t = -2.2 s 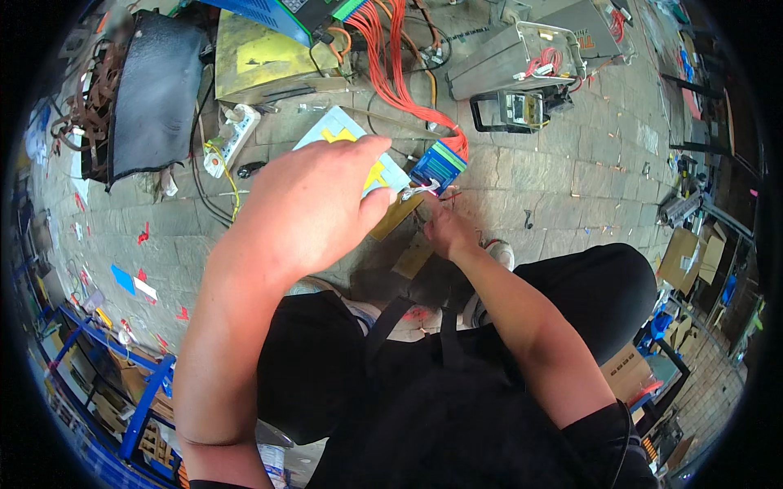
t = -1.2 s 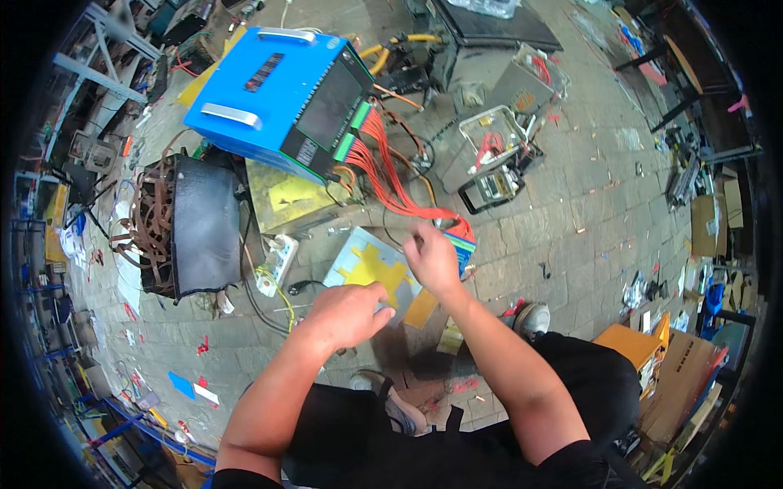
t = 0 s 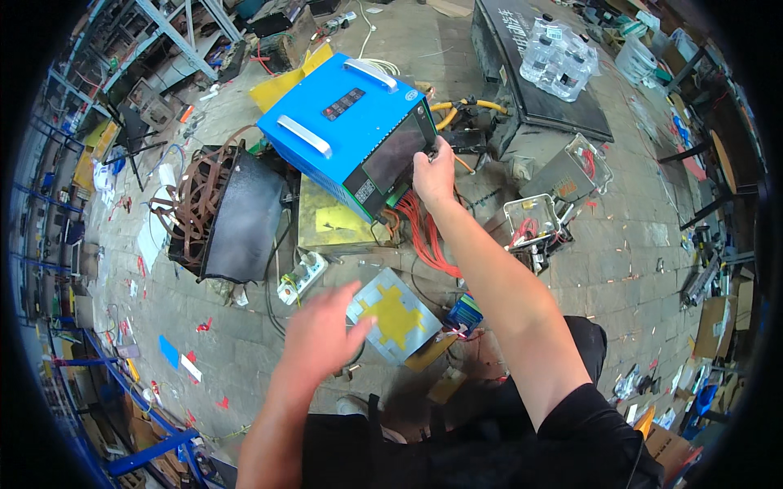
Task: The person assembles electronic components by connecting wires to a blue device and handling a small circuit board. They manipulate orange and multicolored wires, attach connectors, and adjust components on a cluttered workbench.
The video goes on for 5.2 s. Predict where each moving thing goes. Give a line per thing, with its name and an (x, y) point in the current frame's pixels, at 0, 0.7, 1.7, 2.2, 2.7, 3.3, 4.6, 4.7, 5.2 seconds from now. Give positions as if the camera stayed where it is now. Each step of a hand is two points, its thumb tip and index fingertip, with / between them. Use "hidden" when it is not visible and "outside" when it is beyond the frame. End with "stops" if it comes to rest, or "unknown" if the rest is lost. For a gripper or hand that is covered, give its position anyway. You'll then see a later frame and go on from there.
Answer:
black power plug with cord: (318, 303) (318, 303) (318, 303) (318, 303) (313, 301) (299, 292) (302, 284) stops
left hand: (369, 320)/(352, 286) (335, 250)/(305, 219) (337, 326)/(330, 319) (347, 311)/(343, 314) (336, 294)/(334, 309) (312, 285)/(324, 284) (326, 297)/(313, 296) (315, 284)/(303, 275) (349, 181)/(334, 150)
right hand: (421, 153)/(439, 139) (420, 140)/(428, 139) (436, 165)/(448, 146) (444, 147)/(450, 122) (423, 147)/(443, 119) (424, 234)/(420, 202) (428, 162)/(442, 134) (420, 156)/(434, 126) (421, 156)/(428, 126)

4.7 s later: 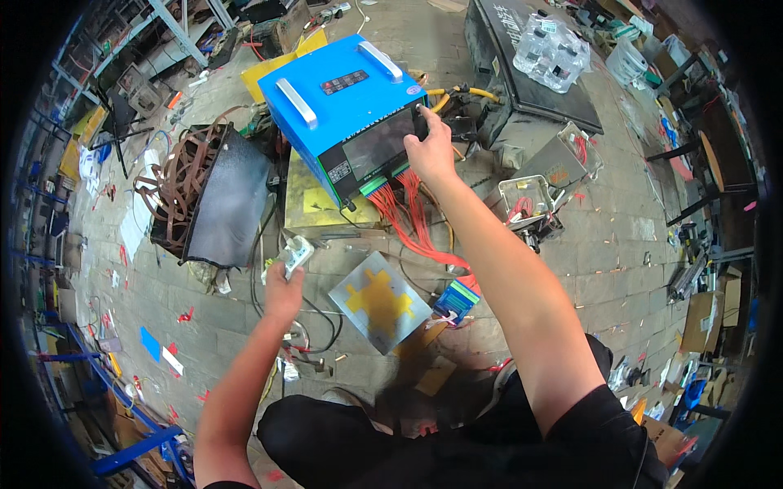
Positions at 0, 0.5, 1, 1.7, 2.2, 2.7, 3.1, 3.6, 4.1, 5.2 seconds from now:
left hand: (298, 270)/(286, 261) (339, 158)/(324, 127) (358, 222)/(334, 181) (383, 293)/(357, 266) (388, 294)/(364, 266) (391, 292)/(368, 266) (407, 301)/(381, 278) (414, 305)/(387, 280) (418, 309)/(395, 281) (420, 308)/(398, 283)
right hand: (409, 138)/(425, 110) (411, 139)/(418, 110) (411, 152)/(427, 132) (413, 162)/(417, 159) (408, 162)/(410, 149) (389, 173)/(387, 167) (383, 174)/(382, 166) (393, 168)/(394, 156) (406, 163)/(413, 148) (404, 161)/(412, 165)

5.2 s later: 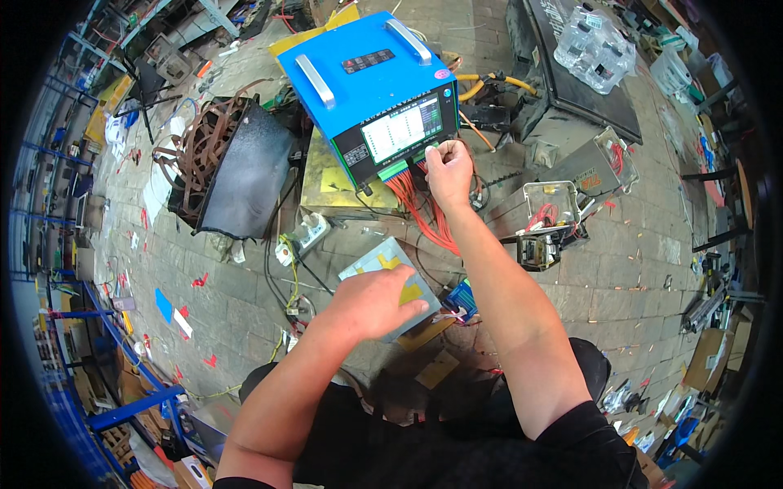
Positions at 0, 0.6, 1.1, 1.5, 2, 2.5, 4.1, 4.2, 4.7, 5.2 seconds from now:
right hand: (429, 147)/(437, 152) (427, 145)/(435, 150) (428, 146)/(433, 147) (427, 148)/(430, 149) (430, 149)/(432, 150) (431, 151)/(433, 152) (426, 150)/(429, 150) (427, 149)/(429, 150) (426, 145)/(425, 146) (425, 140)/(422, 138)

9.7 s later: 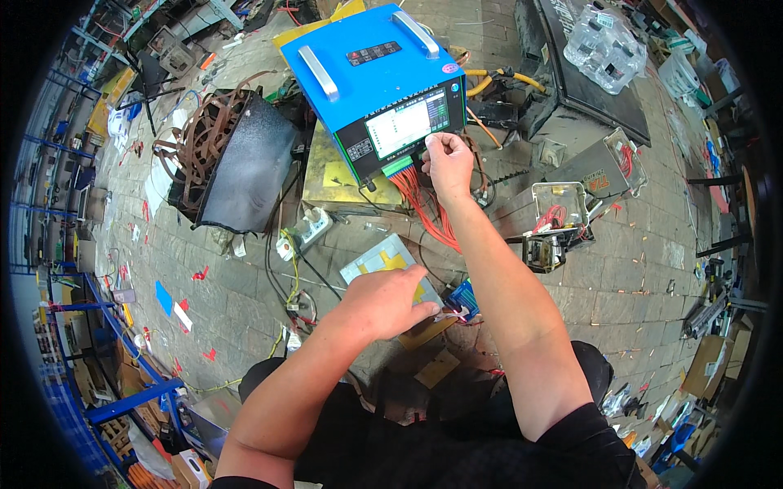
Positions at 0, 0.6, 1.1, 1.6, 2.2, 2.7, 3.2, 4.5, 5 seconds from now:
right hand: (430, 135)/(429, 140) (430, 135)/(427, 140) (434, 135)/(427, 138) (437, 133)/(429, 133) (439, 117)/(457, 94) (441, 109)/(457, 90) (415, 118)/(411, 111) (481, 303)/(492, 288) (473, 293)/(475, 288)

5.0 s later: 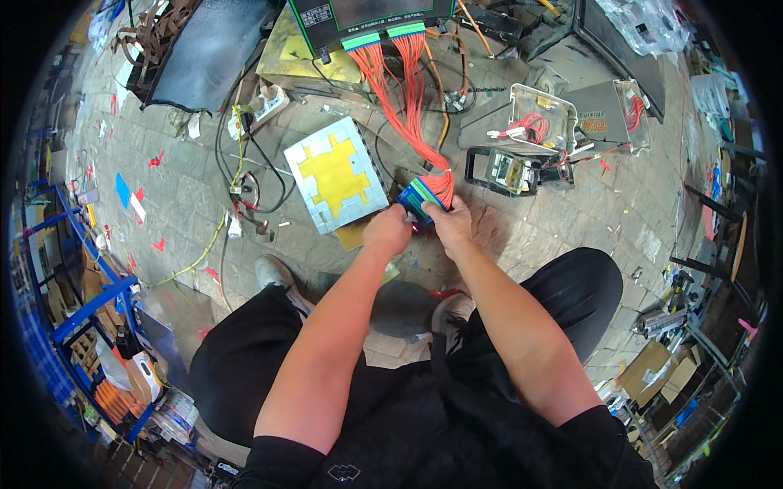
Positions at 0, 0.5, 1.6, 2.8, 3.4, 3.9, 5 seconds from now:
silver battery pack with yellow patch: (336, 175) (336, 175) (336, 175) (341, 177) (319, 238) (126, 388) hidden
small blue circuit board with orange wires: (421, 202) (418, 199) (436, 178) (430, 202) (430, 202) (430, 202) hidden
left hand: (407, 222)/(400, 220) (410, 217)/(403, 223) (405, 222)/(399, 226) (313, 189)/(323, 202) (305, 253)/(310, 262) (149, 395)/(170, 404) unknown
right hand: (427, 201)/(431, 196) (422, 203)/(426, 199) (440, 183)/(446, 183) (354, 185)/(377, 174) (351, 247)/(370, 243) (131, 388)/(166, 384) unknown

